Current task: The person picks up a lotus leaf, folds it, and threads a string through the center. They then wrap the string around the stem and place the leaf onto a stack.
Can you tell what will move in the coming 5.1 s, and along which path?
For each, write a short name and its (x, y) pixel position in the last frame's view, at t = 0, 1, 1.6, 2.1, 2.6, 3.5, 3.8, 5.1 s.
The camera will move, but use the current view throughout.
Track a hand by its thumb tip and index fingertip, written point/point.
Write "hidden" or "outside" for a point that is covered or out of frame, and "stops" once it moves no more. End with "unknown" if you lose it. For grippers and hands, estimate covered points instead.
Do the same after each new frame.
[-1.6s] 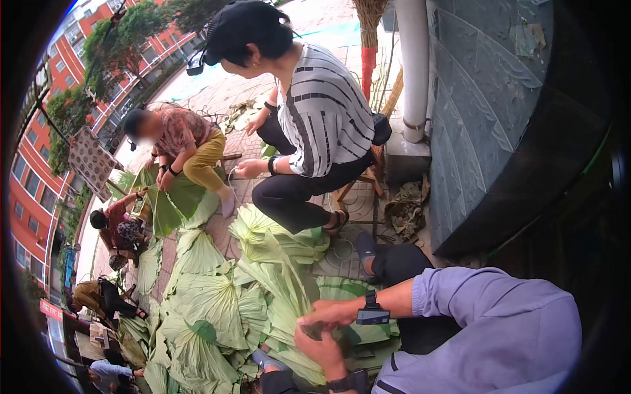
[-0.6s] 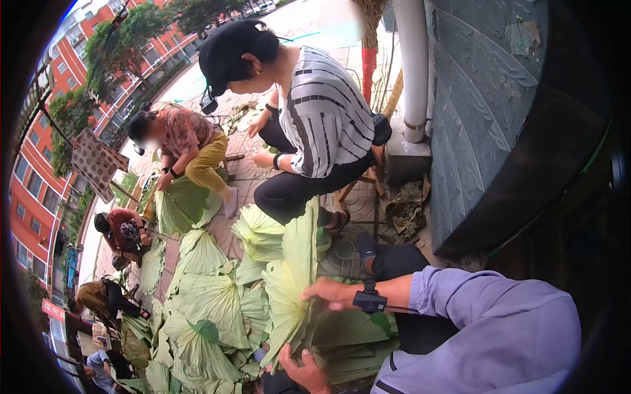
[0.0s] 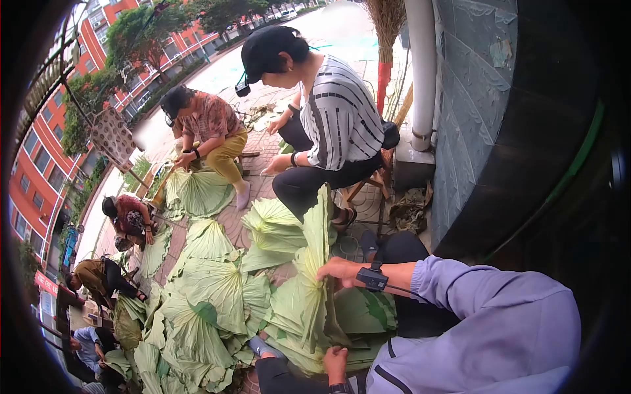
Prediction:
folded green lotus leaf: (312, 274) (270, 291) (170, 272) (210, 257) stops
left hand: (344, 349)/(339, 346) (351, 347)/(346, 345) (353, 347)/(347, 347) (355, 348)/(349, 347) (356, 350)/(351, 349) stops
right hand: (317, 276)/(317, 276) (275, 269)/(272, 269) (234, 318)/(243, 319) (308, 298)/(311, 296) (325, 278)/(327, 279) (321, 291)/(324, 290) (322, 293)/(326, 292) (331, 306)/(334, 299)

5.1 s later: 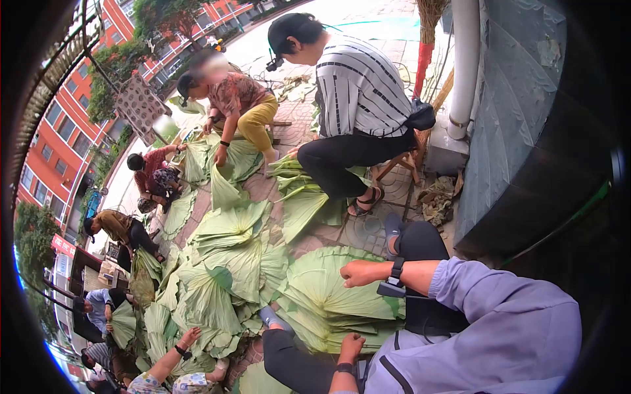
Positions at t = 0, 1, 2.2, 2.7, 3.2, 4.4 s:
folded green lotus leaf: (333, 281) (333, 281) (328, 278) (329, 273) (330, 274) (302, 268)
left hand: (364, 338)/(360, 337) (337, 322)/(336, 320) (329, 307)/(321, 307) (330, 297)/(328, 301) (335, 299)/(332, 301) (293, 307)/(287, 296)
right hand: (346, 287)/(349, 280) (353, 285)/(355, 278) (358, 278)/(359, 270) (357, 277)/(358, 270) (357, 277)/(357, 270) (354, 261)/(356, 255)

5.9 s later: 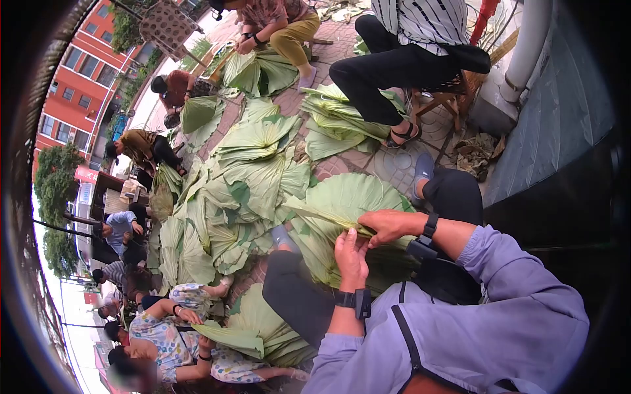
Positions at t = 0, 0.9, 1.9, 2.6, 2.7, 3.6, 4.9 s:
folded green lotus leaf: (330, 215) (344, 216) (335, 190) (340, 230) (342, 229) (340, 225) (340, 234)
left hand: (351, 231)/(353, 228) (368, 241)/(370, 236) (358, 265)/(360, 266) (364, 265)/(365, 268) (364, 264)/(365, 267) (365, 266)/(365, 268) (367, 262)/(369, 260)
right hand: (373, 247)/(365, 227) (375, 238)/(377, 225) (359, 179)/(359, 173) (369, 198)/(367, 198) (371, 199)/(369, 200) (378, 207)/(376, 207) (369, 207)/(367, 208)

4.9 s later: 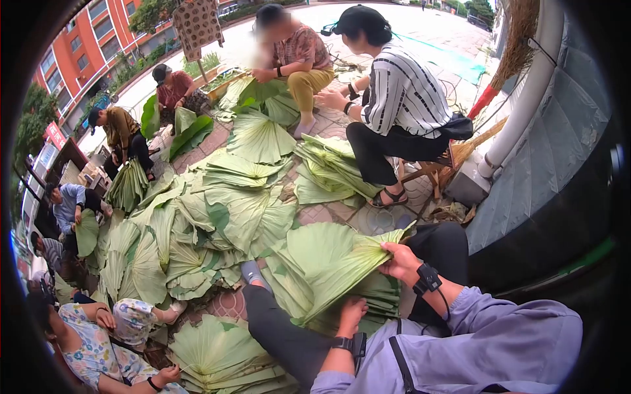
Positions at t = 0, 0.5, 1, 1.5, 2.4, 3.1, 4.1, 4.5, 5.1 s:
folded green lotus leaf: (350, 268) (229, 143) (231, 163) stops
folded green lotus leaf: (320, 244) (320, 244) (320, 244) (320, 244) (342, 235) (342, 230) (342, 220) (346, 206) (368, 181)
left hand: (364, 300)/(364, 299) (361, 296)/(360, 296) (363, 300)/(363, 299) (356, 305)/(354, 306) (326, 286)/(324, 289) (333, 284)/(324, 281) (332, 269)/(331, 270) (353, 260)/(348, 255) (369, 243)/(359, 230)
right hand: (383, 244)/(379, 245) (269, 127)/(265, 138) (332, 262)/(336, 263) (384, 227)/(384, 229) (377, 229)/(373, 230) (375, 233)/(373, 234) (375, 233)/(374, 235) (375, 233)/(373, 234) (377, 244)/(371, 223)

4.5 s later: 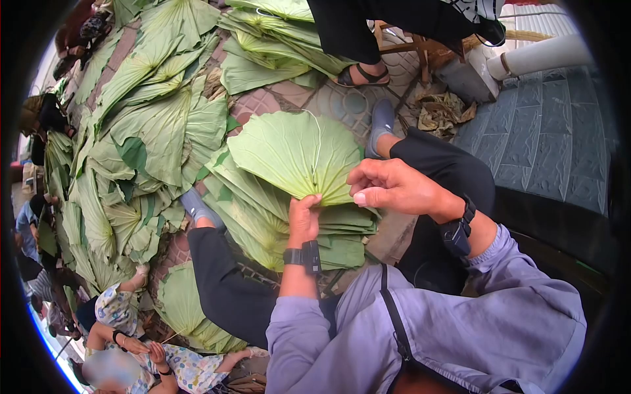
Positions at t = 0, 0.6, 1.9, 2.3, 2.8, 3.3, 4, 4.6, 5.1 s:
folded green lotus leaf: (296, 156) (282, 135) (374, 130) (378, 115) (405, 95) (329, 70) (280, 185) (270, 180) (276, 181)
left hand: (317, 196)/(308, 183) (349, 225)/(328, 190) (358, 220)/(330, 197) (356, 206)/(347, 193) (323, 213)/(305, 202) (395, 216)/(352, 184) (354, 252)/(342, 220) (344, 265)/(333, 225) (346, 249)/(327, 224)
right hand: (359, 200)/(354, 190) (363, 226)/(351, 180) (440, 180)/(434, 145) (458, 173)/(458, 136) (474, 151)/(476, 118) (428, 196)/(436, 153) (396, 256)/(364, 215) (378, 272)/(358, 224) (368, 274)/(349, 241)

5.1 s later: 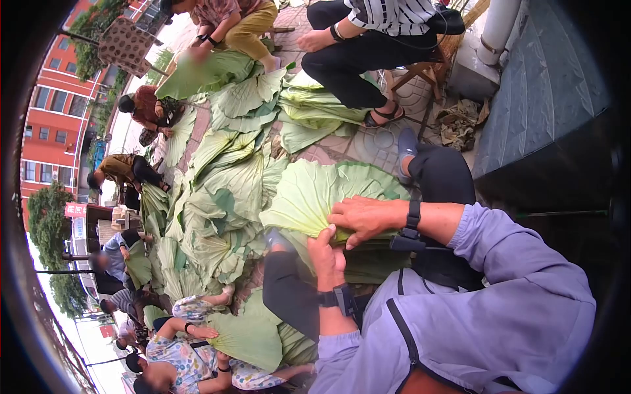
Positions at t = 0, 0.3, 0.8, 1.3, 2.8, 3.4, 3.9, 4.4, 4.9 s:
folded green lotus leaf: (308, 200) (300, 199) (296, 201) (311, 195) (191, 187) (193, 231) stops
left hand: (331, 226)/(324, 215) (322, 234)/(314, 222) (327, 246)/(320, 238) (331, 242)/(324, 230) (208, 248)/(215, 244) (359, 256)/(361, 257) stops
right hand: (351, 246)/(334, 222) (344, 236)/(337, 216) (339, 228)/(340, 213) (338, 233)/(340, 218) (350, 247)/(350, 236) (354, 239)/(356, 228) (358, 229)/(362, 219) (384, 253)/(387, 245) (382, 257)/(384, 249)

